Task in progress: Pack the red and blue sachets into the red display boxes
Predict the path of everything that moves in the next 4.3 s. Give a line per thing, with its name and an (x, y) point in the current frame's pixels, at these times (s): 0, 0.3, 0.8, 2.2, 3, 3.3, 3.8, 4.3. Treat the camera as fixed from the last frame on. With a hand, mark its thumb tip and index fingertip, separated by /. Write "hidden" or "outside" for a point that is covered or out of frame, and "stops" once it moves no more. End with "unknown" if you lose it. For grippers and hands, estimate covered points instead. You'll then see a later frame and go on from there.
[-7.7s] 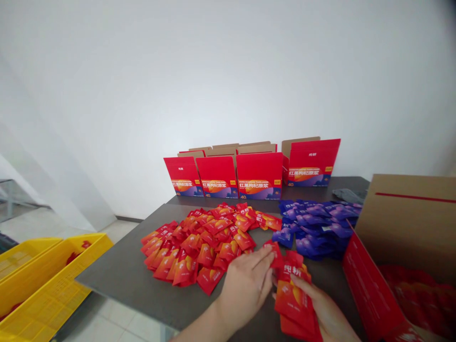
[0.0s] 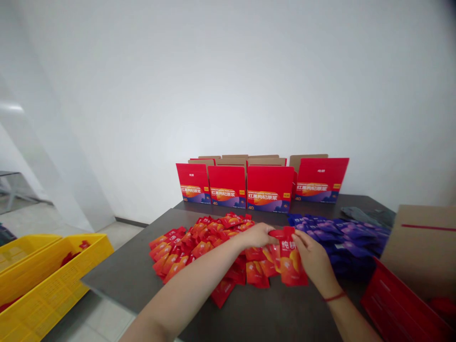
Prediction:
stack of red sachets: (291, 258) (300, 312) (300, 270) (314, 296) (306, 293) (312, 287) (304, 295) (307, 289)
left hand: (277, 245)/(279, 244) (273, 247)/(267, 241) (277, 259)/(271, 252) (306, 310)/(323, 291) (277, 256)/(284, 245) (316, 332)/(329, 306) (274, 253)/(271, 244) (295, 285)/(303, 270)
right hand: (289, 239)/(285, 236) (298, 278)/(307, 282) (311, 260)/(308, 258) (303, 265)/(295, 270) (302, 270)/(295, 270) (307, 266)/(295, 273) (298, 275)/(291, 276) (304, 267)/(295, 269)

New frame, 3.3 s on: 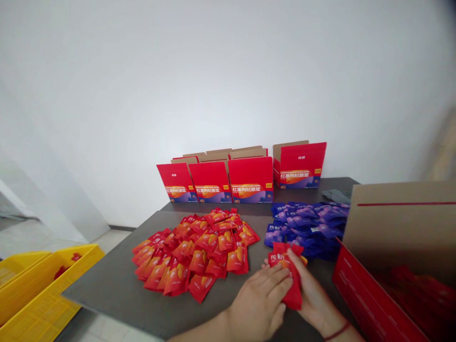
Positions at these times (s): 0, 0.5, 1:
stack of red sachets: (286, 274) (281, 281) (282, 275)
left hand: (287, 315)/(299, 290) (258, 244)/(255, 235) (270, 273)/(278, 258)
right hand: (284, 254)/(272, 262) (275, 263)/(270, 264) (280, 255)/(272, 258)

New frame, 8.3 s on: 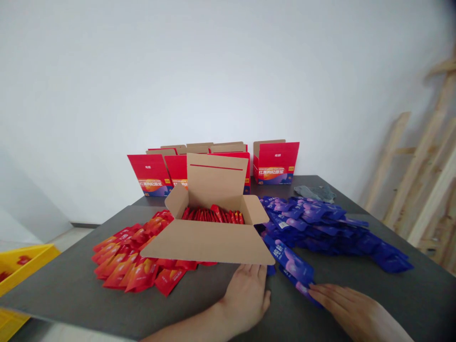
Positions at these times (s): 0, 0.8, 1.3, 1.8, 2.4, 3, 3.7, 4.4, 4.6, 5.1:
stack of blue sachets: (296, 271) (275, 302) (284, 303) (286, 303) (286, 301) (286, 302) (290, 301) (276, 297) (272, 296) (279, 290)
left hand: (272, 296)/(268, 266) (263, 327)/(281, 292) (274, 312)/(277, 301) (278, 321)/(289, 289) (280, 315)/(287, 292) (284, 319)/(290, 282) (283, 325)/(292, 285) (246, 309)/(250, 268) (266, 306)/(261, 278) (281, 301)/(279, 268)
right hand: (338, 312)/(307, 296) (296, 322)/(280, 301) (302, 290)/(291, 276) (299, 255)/(287, 246) (314, 252)/(295, 237) (303, 294)/(289, 287) (314, 265)/(299, 252) (295, 317)/(291, 280) unknown

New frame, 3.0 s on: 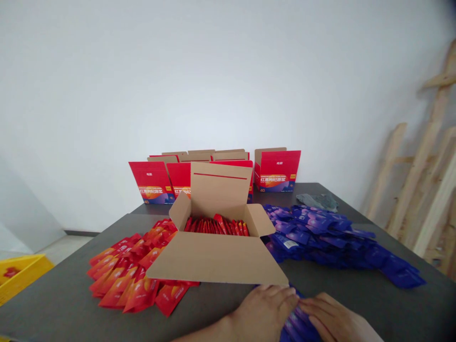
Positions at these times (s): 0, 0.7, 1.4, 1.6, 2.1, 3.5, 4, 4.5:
stack of blue sachets: (296, 321) (300, 321) (285, 315) (282, 315) (288, 308) (384, 205) (252, 209) (212, 215)
left hand: (295, 341)/(300, 299) outside/(301, 302) (255, 331)/(256, 283) (277, 328)/(268, 295) (293, 322)/(288, 284) (334, 250)/(331, 194) (252, 225)/(257, 213) (200, 220)/(215, 216)
right hand: (315, 313)/(299, 305) (324, 280)/(308, 266) (306, 338)/(301, 296) unknown

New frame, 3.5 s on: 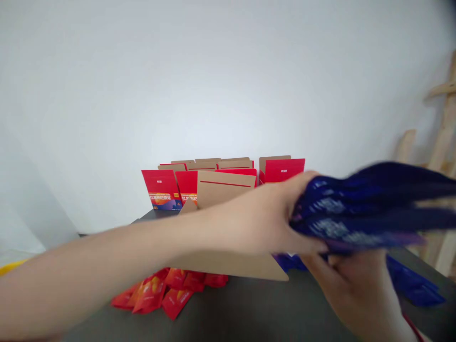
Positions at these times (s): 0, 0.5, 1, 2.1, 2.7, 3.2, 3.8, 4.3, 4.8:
open red display box: (227, 237) (227, 237) (222, 239) (213, 227) (219, 227) stops
stack of blue sachets: (370, 211) (256, 215) (217, 220) (196, 227) (201, 219) stops
blue sachet: hidden hidden hidden hidden hidden (322, 318) (340, 318) (313, 311) (313, 316)
blue sachet: hidden hidden hidden hidden hidden (296, 268) (270, 296) (287, 310) (284, 312)
left hand: (324, 251)/(325, 201) (255, 230)/(260, 219) (206, 225)/(220, 221) (193, 236)/(204, 235) (204, 206)/(209, 205) (274, 302)/(266, 265) (269, 269)/(265, 273) (278, 273)/(282, 280) (292, 321)/(284, 287)

